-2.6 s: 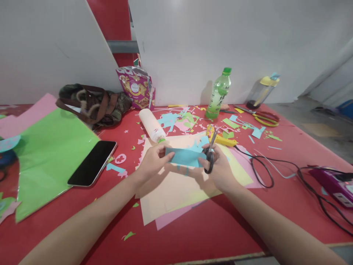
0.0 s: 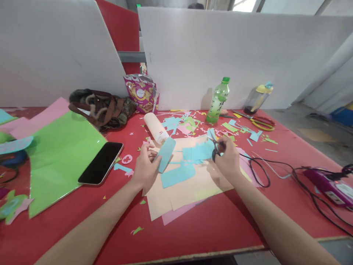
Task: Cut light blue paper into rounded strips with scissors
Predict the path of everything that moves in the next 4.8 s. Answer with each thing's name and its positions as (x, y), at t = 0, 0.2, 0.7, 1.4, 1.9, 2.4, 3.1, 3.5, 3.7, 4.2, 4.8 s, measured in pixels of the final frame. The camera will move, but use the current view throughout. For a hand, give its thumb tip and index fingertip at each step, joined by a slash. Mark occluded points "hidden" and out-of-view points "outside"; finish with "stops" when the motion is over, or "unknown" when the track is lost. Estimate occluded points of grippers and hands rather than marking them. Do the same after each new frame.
black-handled scissors: (216, 147) (221, 146) (235, 143) (206, 162) (212, 158) (205, 162) (203, 165) (202, 166) (199, 168) stops
light blue rounded paper strip: (166, 155) (167, 156) (174, 161) (175, 164) (174, 163) (175, 184) (180, 190) (182, 183) (183, 190) stops
L-shaped light blue paper sheet: (202, 151) (205, 148) (210, 142) (186, 155) (187, 159) (186, 182) (189, 194) (186, 187) (187, 195) (186, 202) (187, 200)
left hand: (160, 157)/(155, 147) (164, 158)/(157, 146) (175, 164)/(172, 158) (177, 162)/(177, 160) (172, 160)/(174, 157) (176, 175)/(173, 180) (183, 185)/(172, 187) (178, 173)/(181, 168) (178, 175)/(182, 161) (180, 177)/(185, 165) (186, 180)/(187, 182)
right hand: (217, 153)/(217, 143) (221, 150)/(223, 140) (224, 142)/(238, 139) (194, 164)/(201, 156) (203, 158)/(206, 152) (195, 165)/(201, 157) (193, 169)/(200, 159) (193, 169)/(199, 160) (191, 168)/(198, 162) (190, 171)/(195, 164) (192, 169)/(196, 163)

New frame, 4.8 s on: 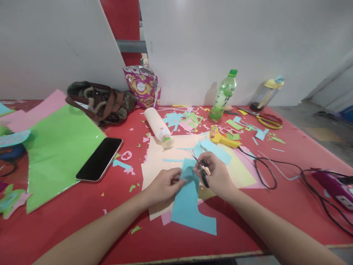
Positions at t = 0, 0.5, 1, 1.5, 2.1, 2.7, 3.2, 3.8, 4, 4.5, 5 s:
black-handled scissors: (201, 168) (211, 161) (204, 166) stops
light blue rounded paper strip: (185, 191) (186, 181) stops
L-shaped light blue paper sheet: (188, 202) (190, 188) (188, 186) (189, 186) stops
left hand: (187, 180)/(188, 182) (184, 172)/(183, 174) (182, 171)/(180, 175) (184, 173)/(184, 174) (185, 174)/(184, 175) (184, 172)/(183, 176) (185, 173)/(186, 174) (184, 173)/(185, 175) (185, 174)/(187, 173) (185, 173)/(187, 174) (182, 173)/(179, 157)
right hand: (194, 169)/(198, 162) (200, 161)/(209, 154) (192, 171)/(200, 160) (193, 168)/(201, 159) (194, 168)/(201, 160) (192, 171)/(199, 161) stops

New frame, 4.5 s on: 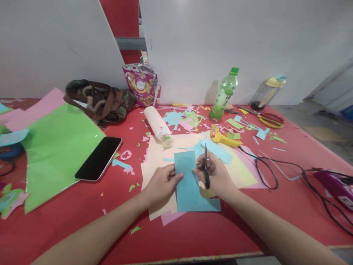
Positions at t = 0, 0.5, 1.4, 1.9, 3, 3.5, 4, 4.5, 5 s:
black-handled scissors: (206, 166) (206, 166) (207, 165) (206, 166) (212, 154) (205, 161) (200, 162) stops
light blue rounded paper strip: (186, 181) (188, 180) (187, 178) (187, 179) (169, 130) (178, 126) (182, 130) stops
L-shaped light blue paper sheet: (190, 188) (191, 188) (190, 187) (190, 187) (173, 132) (181, 127) stops
left hand: (186, 173)/(188, 174) (182, 173)/(179, 157) (185, 178)/(183, 180) (185, 179)/(184, 180) (170, 137)/(170, 131) (181, 135)/(179, 125) (183, 140)/(184, 131) stops
right hand: (193, 170)/(199, 163) (193, 169)/(199, 163) (195, 167)/(199, 162) (193, 169)/(198, 163) (208, 150)/(203, 151) (205, 163)/(193, 157) (202, 166)/(190, 165) (200, 168)/(189, 165) (195, 170)/(189, 167)

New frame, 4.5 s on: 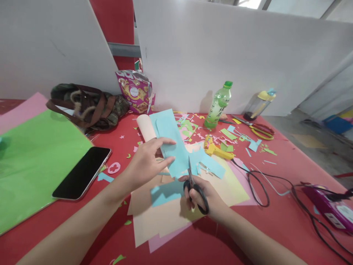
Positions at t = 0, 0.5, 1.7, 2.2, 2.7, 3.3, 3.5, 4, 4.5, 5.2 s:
light blue rounded paper strip: (172, 145) (172, 146) (175, 153) (175, 152) (175, 151) (174, 151) (174, 151) (173, 151) (173, 151) (175, 153)
L-shaped light blue paper sheet: (172, 143) (171, 143) (175, 149) (175, 148) (174, 148) (173, 148) (173, 147) (172, 148) (172, 147) (174, 149)
left hand: (174, 156)/(174, 144) (174, 156)/(174, 145) (172, 163)/(178, 151) (172, 163)/(177, 151) (172, 162)/(177, 150) (173, 162)/(176, 150) (174, 163)/(177, 150) (172, 162)/(176, 150) (173, 163)/(176, 149) (174, 165)/(178, 150)
right hand: (190, 190)/(180, 183) (185, 192)/(180, 184) (195, 193)/(176, 191) (195, 193)/(175, 189) (194, 191)/(176, 188) (192, 191)/(178, 188) (192, 192)/(178, 188) (193, 194)/(178, 187) (192, 195)/(178, 186) (194, 194)/(181, 194)

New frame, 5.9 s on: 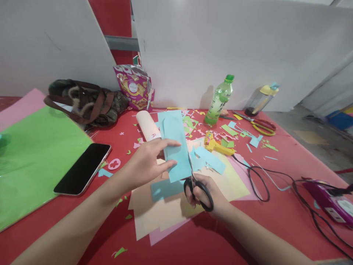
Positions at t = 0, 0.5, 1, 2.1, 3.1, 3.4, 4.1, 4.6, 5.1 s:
left hand: (176, 159)/(179, 145) (175, 160)/(179, 145) (175, 160)/(179, 146) (172, 160)/(175, 146) (177, 168)/(180, 151) stops
right hand: (195, 190)/(189, 194) (195, 191)/(182, 189) (192, 191)/(179, 187) (201, 181)/(193, 188) (203, 184)/(196, 183) (205, 184)/(197, 183) (204, 183)/(198, 184) (202, 183)/(196, 181) (201, 185)/(195, 181)

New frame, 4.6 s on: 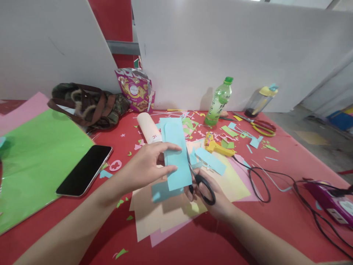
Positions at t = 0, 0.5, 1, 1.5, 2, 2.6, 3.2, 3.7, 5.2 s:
light blue rounded paper strip: (178, 155) (177, 155) (178, 155) (177, 154) (177, 155) (177, 154) (181, 161) (183, 165) (183, 165)
L-shaped light blue paper sheet: (176, 151) (176, 151) (176, 151) (176, 151) (176, 152) (176, 151) (180, 158) (182, 162) (182, 162)
left hand: (176, 166)/(179, 150) (176, 166)/(180, 150) (176, 166)/(179, 150) (177, 166)/(179, 150) (176, 167)/(179, 150) (177, 166)/(179, 150) (180, 172)/(183, 155) (183, 177)/(187, 156) (185, 177)/(187, 156)
right hand: (201, 183)/(195, 182) (200, 185)/(195, 181) (198, 186)/(195, 181) (198, 185)/(196, 181) (198, 185)/(196, 179) (198, 185)/(195, 178) (206, 185)/(194, 174) stops

